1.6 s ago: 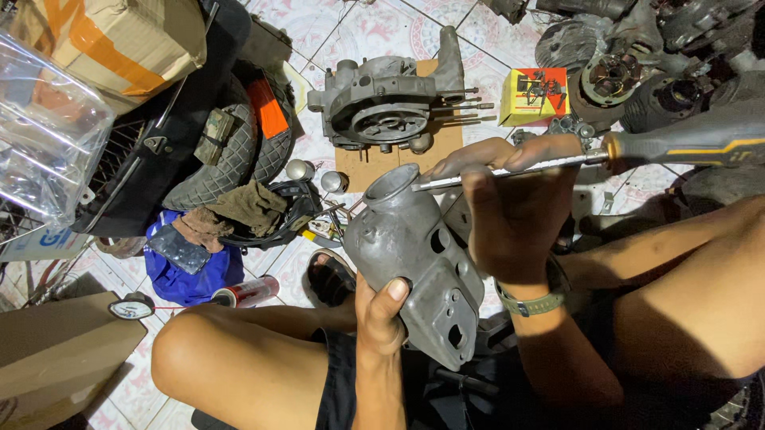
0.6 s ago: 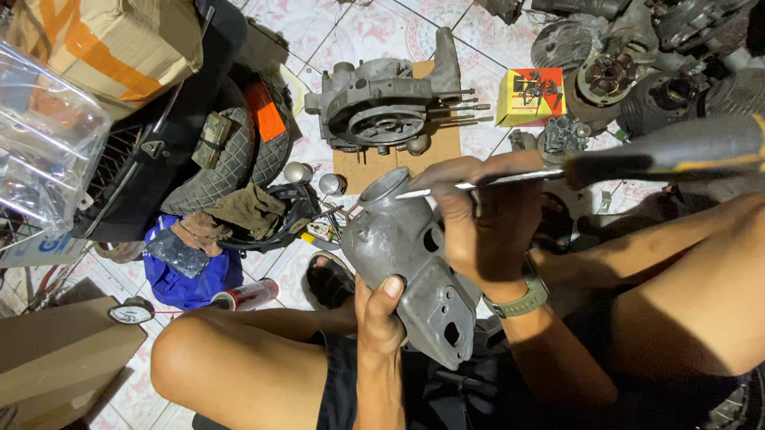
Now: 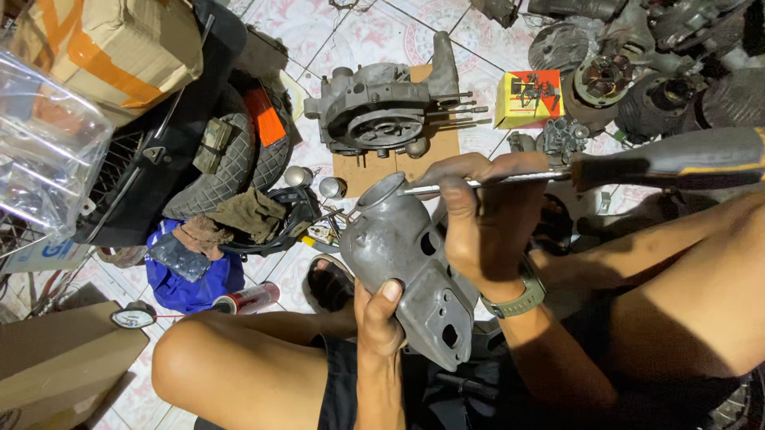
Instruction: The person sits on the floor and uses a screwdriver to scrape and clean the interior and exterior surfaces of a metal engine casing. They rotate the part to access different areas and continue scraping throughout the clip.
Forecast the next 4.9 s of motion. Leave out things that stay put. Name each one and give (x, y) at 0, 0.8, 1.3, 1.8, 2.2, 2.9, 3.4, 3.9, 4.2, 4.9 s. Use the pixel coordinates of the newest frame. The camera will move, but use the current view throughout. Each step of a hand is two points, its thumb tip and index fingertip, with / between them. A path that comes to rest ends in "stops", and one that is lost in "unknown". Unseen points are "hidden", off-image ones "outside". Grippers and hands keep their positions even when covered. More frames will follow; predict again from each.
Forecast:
grey metal casing with round neck: (406, 269) (403, 286) (406, 281) (412, 265) (401, 262) (400, 263) (401, 261) (388, 258) stops
screwdriver with grey and orange handle: (576, 173) (593, 179) (589, 191) (603, 189) (632, 171) (615, 151) (605, 131) (544, 156) (549, 160) (552, 172)
left hand: (394, 292)/(390, 245) (367, 308)/(396, 262) (373, 303)/(398, 257) (396, 296)/(403, 248) (397, 292)/(385, 240) (393, 296)/(384, 239) (397, 295)/(384, 238) (403, 291)/(398, 241) (406, 291)/(398, 240) (409, 286)/(400, 240)
right hand: (450, 183)/(458, 187) (476, 204)/(507, 193) (459, 203)/(438, 201) (503, 197)/(499, 200) (496, 189)/(535, 180) (493, 169)/(527, 167) (482, 187)/(514, 178) (420, 222)/(447, 211) (421, 222)/(452, 211) (423, 221)/(454, 218)

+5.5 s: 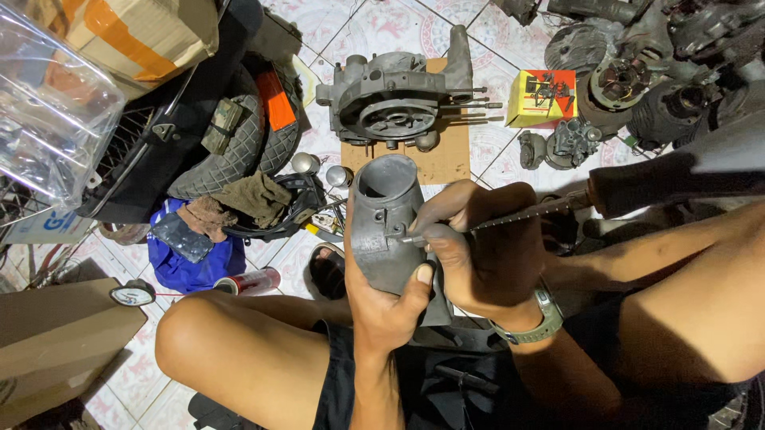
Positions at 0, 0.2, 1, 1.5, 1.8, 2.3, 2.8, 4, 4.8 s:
grey metal casing with round neck: (390, 239) (393, 237) (389, 228) (391, 233) (395, 235) (400, 235) (401, 234) (398, 230) (366, 225)
screwdriver with grey and orange handle: (588, 196) (586, 204) (584, 193) (607, 156) (602, 153) (582, 138) (580, 133) (565, 125) (575, 92)
left hand: (424, 274)/(361, 193) (428, 270)/(355, 202) (429, 261)/(349, 202) (435, 270)/(350, 217) (437, 275)/(351, 220) (439, 273)/(358, 217) (439, 274)/(357, 220) (434, 270)/(358, 216) (403, 251)/(324, 209)
right hand: (426, 233)/(434, 235) (423, 232)/(428, 235) (437, 222)/(471, 219) (460, 211)/(460, 227) (461, 226)/(490, 213) (460, 224)/(483, 208) (461, 222)/(484, 208) (457, 216)/(480, 205) (509, 127)/(526, 122)

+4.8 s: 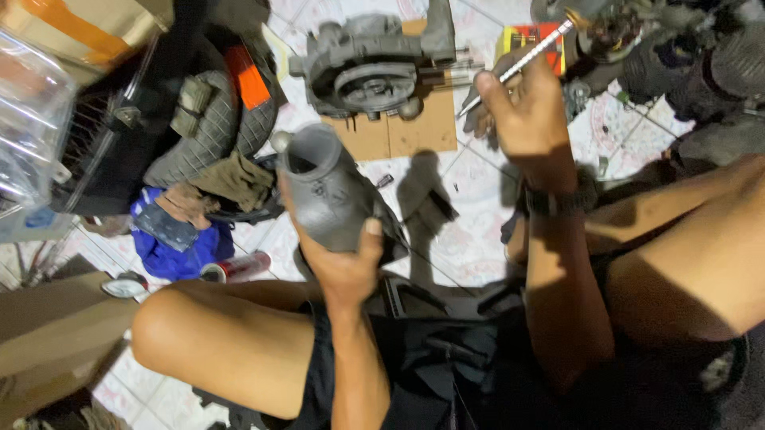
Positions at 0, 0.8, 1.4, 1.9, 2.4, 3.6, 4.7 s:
grey metal casing with round neck: (332, 197) (343, 178) (350, 170) (344, 167) (375, 120) (374, 117) (379, 130)
screwdriver with grey and orange handle: (556, 33) (478, 156) (463, 154) (458, 129) (458, 129) (458, 129) hidden
left hand: (373, 223)/(287, 183) (368, 192)/(307, 162) (375, 189)/(314, 154) (374, 188)/(311, 150) (395, 190)/(341, 74) (390, 179)/(346, 78) (398, 189)/(342, 90)
right hand: (483, 79)/(503, 72) (471, 201)/(481, 187) (453, 189)/(456, 181) (429, 155)/(428, 149) (468, 40)/(469, 21) (437, 161)/(405, 118) (443, 151)/(433, 131)

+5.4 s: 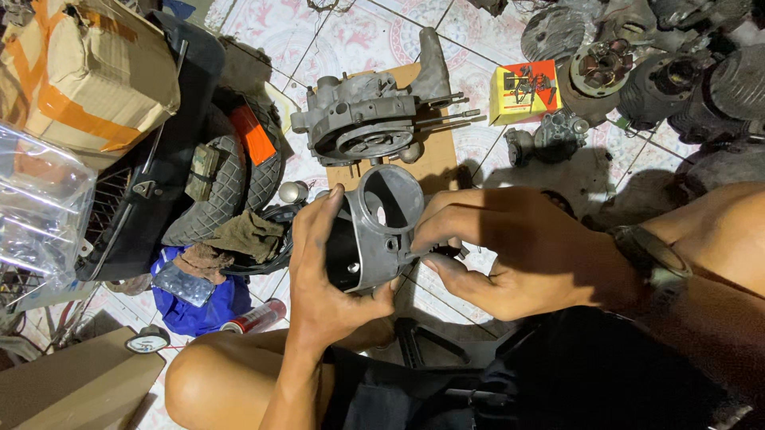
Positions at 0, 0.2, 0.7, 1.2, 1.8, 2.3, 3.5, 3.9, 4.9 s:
grey metal casing with round neck: (371, 232) (370, 231) (360, 235) (364, 230) (315, 231) (289, 235) (310, 272) (311, 272) (313, 267)
screwdriver with grey and orange handle: hidden hidden hidden hidden (468, 205) (469, 195) (437, 279) (414, 317) (454, 295)
left hand: (393, 282)/(338, 200) (390, 280)/(333, 202) (393, 292)/(332, 212) (393, 283)/(329, 206) (351, 265)/(272, 209) (329, 269)/(244, 220) (349, 308)/(261, 256) (351, 306)/(263, 254) (359, 306)/(267, 254)
right hand: (428, 272)/(418, 252) (430, 264)/(420, 245) (426, 260)/(413, 237) (421, 244)/(421, 232) (462, 217)/(479, 210) (470, 223)/(477, 217) (383, 259)/(415, 256) (360, 270)/(387, 283) (374, 257)/(389, 260)

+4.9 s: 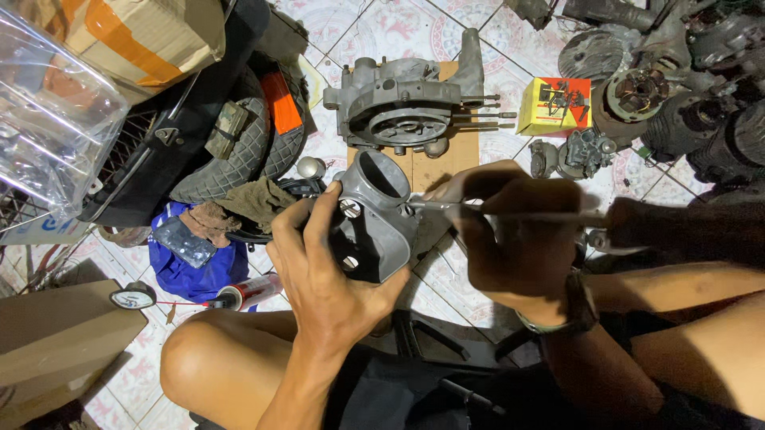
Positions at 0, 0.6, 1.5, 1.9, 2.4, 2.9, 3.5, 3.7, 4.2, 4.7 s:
grey metal casing with round neck: (373, 217) (379, 217) (389, 217) (383, 217) (385, 220) (378, 219) (385, 218) (385, 220) (385, 220) (391, 216)
screwdriver with grey and orange handle: (598, 220) (627, 173) (584, 207) (613, 163) (582, 134) (551, 139) (567, 138) (557, 140) (570, 136) (647, 169)
left hand: (410, 265)/(331, 195) (414, 260)/(340, 195) (414, 265)/(350, 190) (416, 262)/(345, 191) (416, 263)/(344, 192) (420, 258)/(339, 191) (425, 259)/(344, 189) (430, 264)/(346, 193) (430, 261)/(346, 194) (423, 262)/(346, 192)
right hand: (453, 207)/(463, 215) (479, 201)/(496, 207) (448, 209)/(457, 217) (453, 204)/(465, 209) (472, 184)/(498, 173) (461, 185)/(474, 170) (468, 187)/(487, 173) (462, 184)/(478, 171) (462, 185)/(483, 174) (501, 190)/(531, 180)

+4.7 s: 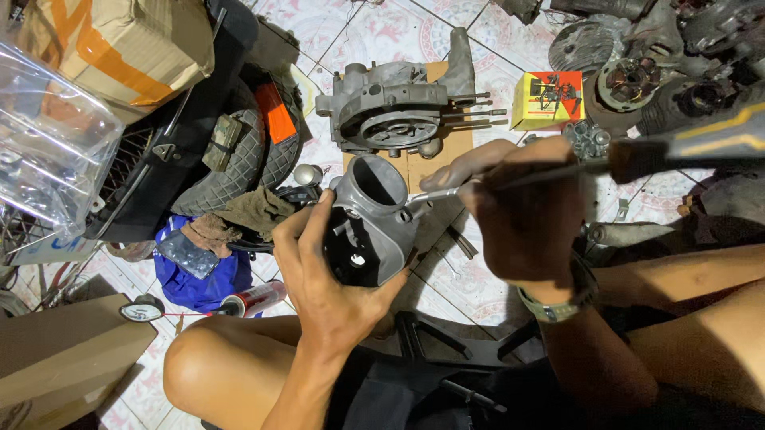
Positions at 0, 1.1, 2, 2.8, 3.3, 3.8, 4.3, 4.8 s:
grey metal casing with round neck: (371, 221) (375, 225) (386, 228) (397, 250) (413, 265) (416, 265) (410, 265) (428, 277)
screwdriver with grey and orange handle: (604, 164) (612, 173) (545, 115) (432, 127) (468, 115) (480, 117) (604, 74) (630, 177)
left hand: (406, 264)/(325, 200) (406, 263)/(337, 202) (421, 261)/(352, 189) (401, 292)/(363, 198) (404, 250)/(394, 203) (408, 264)/(399, 206) (421, 275)/(395, 197) (445, 278)/(416, 206)
right hand: (467, 191)/(497, 179) (475, 214)/(491, 204) (474, 168)/(470, 164) (402, 259)/(436, 180) (409, 216)/(451, 168) (409, 211)/(453, 164) (544, 142)/(511, 150) (487, 232)/(491, 226)

